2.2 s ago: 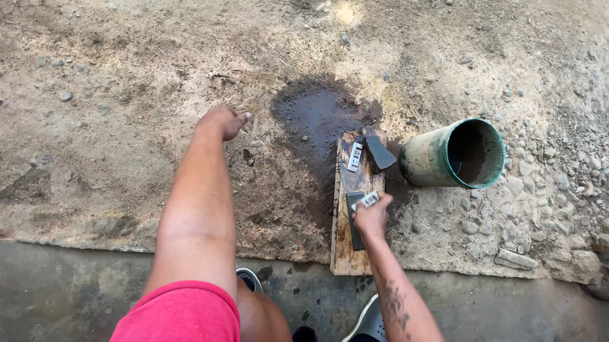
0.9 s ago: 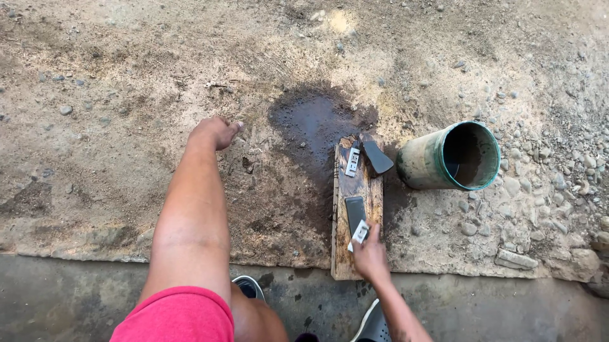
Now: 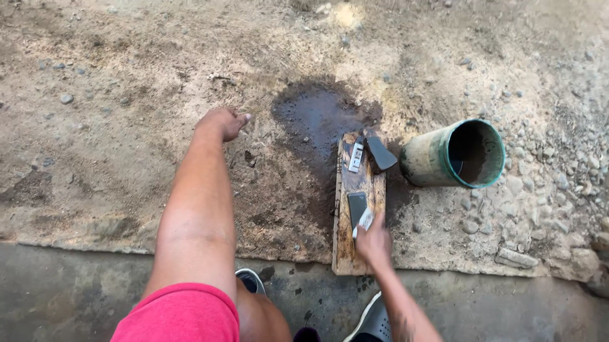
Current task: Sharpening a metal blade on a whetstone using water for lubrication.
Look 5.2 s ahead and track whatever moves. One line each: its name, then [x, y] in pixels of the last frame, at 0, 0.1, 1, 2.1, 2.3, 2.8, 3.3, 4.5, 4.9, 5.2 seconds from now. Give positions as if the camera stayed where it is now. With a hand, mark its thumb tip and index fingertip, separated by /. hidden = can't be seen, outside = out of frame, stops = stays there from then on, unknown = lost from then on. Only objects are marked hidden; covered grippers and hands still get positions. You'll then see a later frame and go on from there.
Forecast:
slotted silver clipper blade: [363, 223] [368, 198] [367, 228] [360, 221] [364, 207] [366, 210] [366, 233] [363, 219] [362, 211] [362, 229]
right hand: [362, 225]/[377, 209] [365, 205]/[379, 191] [363, 225]/[381, 211] [357, 221]/[372, 212] [362, 208]/[375, 200] [364, 214]/[379, 204] [364, 236]/[379, 224] [363, 220]/[377, 209] [362, 212]/[376, 200] [361, 229]/[376, 217]

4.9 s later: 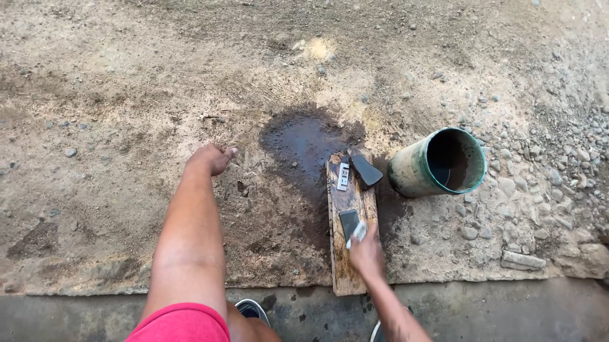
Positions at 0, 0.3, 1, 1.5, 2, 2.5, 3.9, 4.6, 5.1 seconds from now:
slotted silver clipper blade: [356, 234] [357, 251] [354, 249] [349, 244] [351, 250] [353, 226] [343, 224] [344, 218] [348, 231]
right hand: [356, 234]/[368, 221] [356, 252]/[370, 238] [352, 246]/[372, 228] [349, 243]/[362, 232] [351, 248]/[364, 232] [350, 230]/[363, 216] [338, 229]/[343, 224] [345, 224]/[343, 219] [349, 236]/[347, 230]

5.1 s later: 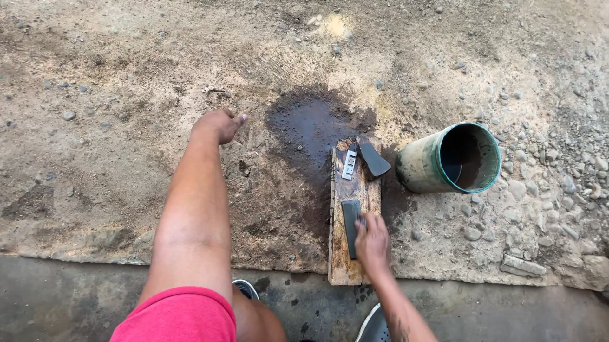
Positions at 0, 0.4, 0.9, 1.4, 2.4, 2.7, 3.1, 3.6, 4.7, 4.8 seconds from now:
slotted silver clipper blade: [362, 220] [359, 227] [408, 196] [450, 217] [420, 255] [421, 251] [422, 252] [376, 211] [354, 246] [355, 250]
left hand: [245, 118]/[234, 127] [244, 120]/[238, 127] [307, 119]/[296, 112] [472, 266]/[469, 172] [415, 288]/[459, 230] [417, 291]/[464, 230] [416, 290]/[465, 228] [377, 263]/[420, 184] [385, 180]/[375, 130] [381, 178]/[368, 130]
right hand: [362, 225]/[361, 219] [359, 229]/[360, 222] [407, 201]/[413, 198] [441, 232]/[467, 234] [420, 269]/[399, 222] [418, 253]/[398, 217] [423, 254]/[400, 216] [373, 219]/[384, 192] [354, 248]/[366, 231] [355, 253]/[367, 234]

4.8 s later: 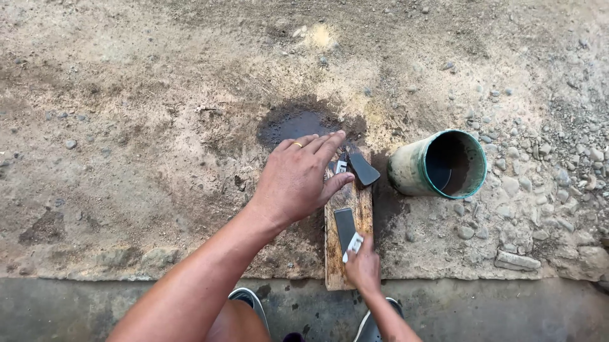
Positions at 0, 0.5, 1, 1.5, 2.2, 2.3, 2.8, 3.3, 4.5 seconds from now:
slotted silver clipper blade: [353, 247] [353, 218] [351, 232] [357, 241] [354, 250] [355, 224] [360, 217] [357, 247] [360, 252]
left hand: [353, 182]/[339, 133] [338, 167]/[321, 123] [257, 127]/[233, 97] [211, 138]/[188, 118] [217, 148]/[199, 135] [225, 147]/[206, 134] [227, 144]/[208, 131] [235, 138]/[216, 126] [243, 138]/[223, 132]
right hand: [353, 250]/[365, 230] [353, 226]/[364, 208] [352, 236]/[363, 219] [357, 245]/[369, 227] [354, 247]/[366, 230] [355, 228]/[366, 212] [358, 220]/[371, 207] [357, 243]/[370, 230] [361, 254]/[369, 235]

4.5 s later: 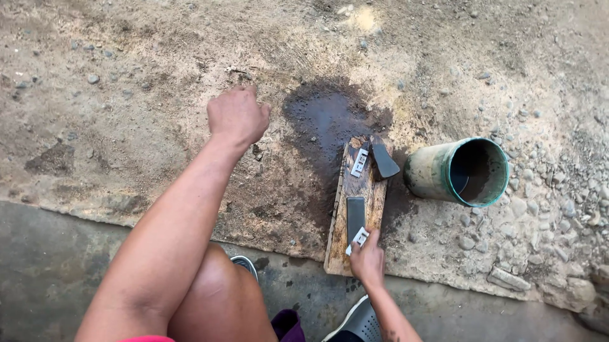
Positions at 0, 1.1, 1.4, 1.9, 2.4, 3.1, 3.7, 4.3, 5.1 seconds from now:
slotted silver clipper blade: [358, 241] [360, 224] [363, 205] [363, 199] [360, 208] [361, 231] [364, 200] [362, 232] [364, 215]
left hand: [269, 106]/[249, 95] [286, 108]/[263, 102] [289, 110]/[266, 100] [296, 109]/[273, 92] [296, 108]/[271, 94] [298, 110]/[274, 99] [298, 110]/[273, 99] [294, 110]/[271, 96] [300, 111]/[275, 103]
right hand: [359, 243]/[370, 227] [359, 224]/[374, 214] [362, 207]/[376, 199] [363, 201]/[375, 193] [361, 211]/[373, 199] [362, 232]/[373, 221] [365, 203]/[376, 192] [362, 231]/[375, 217] [364, 216]/[376, 202]

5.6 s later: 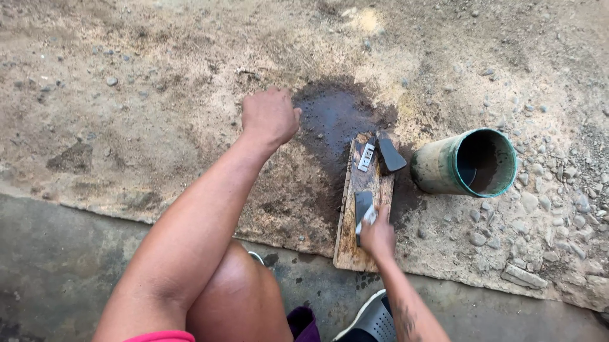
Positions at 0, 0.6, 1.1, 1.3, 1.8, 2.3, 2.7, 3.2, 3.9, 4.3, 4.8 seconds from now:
slotted silver clipper blade: [366, 219] [364, 233] [365, 218] [366, 211] [365, 226] [365, 233] [385, 176] [367, 225] [367, 208] [367, 221] [369, 194]
left hand: [301, 110]/[276, 101] [298, 109]/[273, 105] [303, 109]/[279, 103] [302, 105]/[281, 96] [301, 108]/[278, 98] [296, 109]/[276, 102] [303, 113]/[280, 103] [306, 118]/[283, 113] [308, 118]/[292, 107] [307, 117]/[293, 102] [310, 118]/[295, 101]
right hand: [366, 221]/[378, 208] [364, 234]/[377, 223] [364, 218]/[376, 210] [367, 212]/[377, 201] [367, 227]/[376, 215] [364, 235]/[377, 221] [380, 183]/[392, 172] [375, 240]/[371, 233] [363, 214]/[369, 214] [367, 224]/[371, 224] [366, 195]/[373, 199]

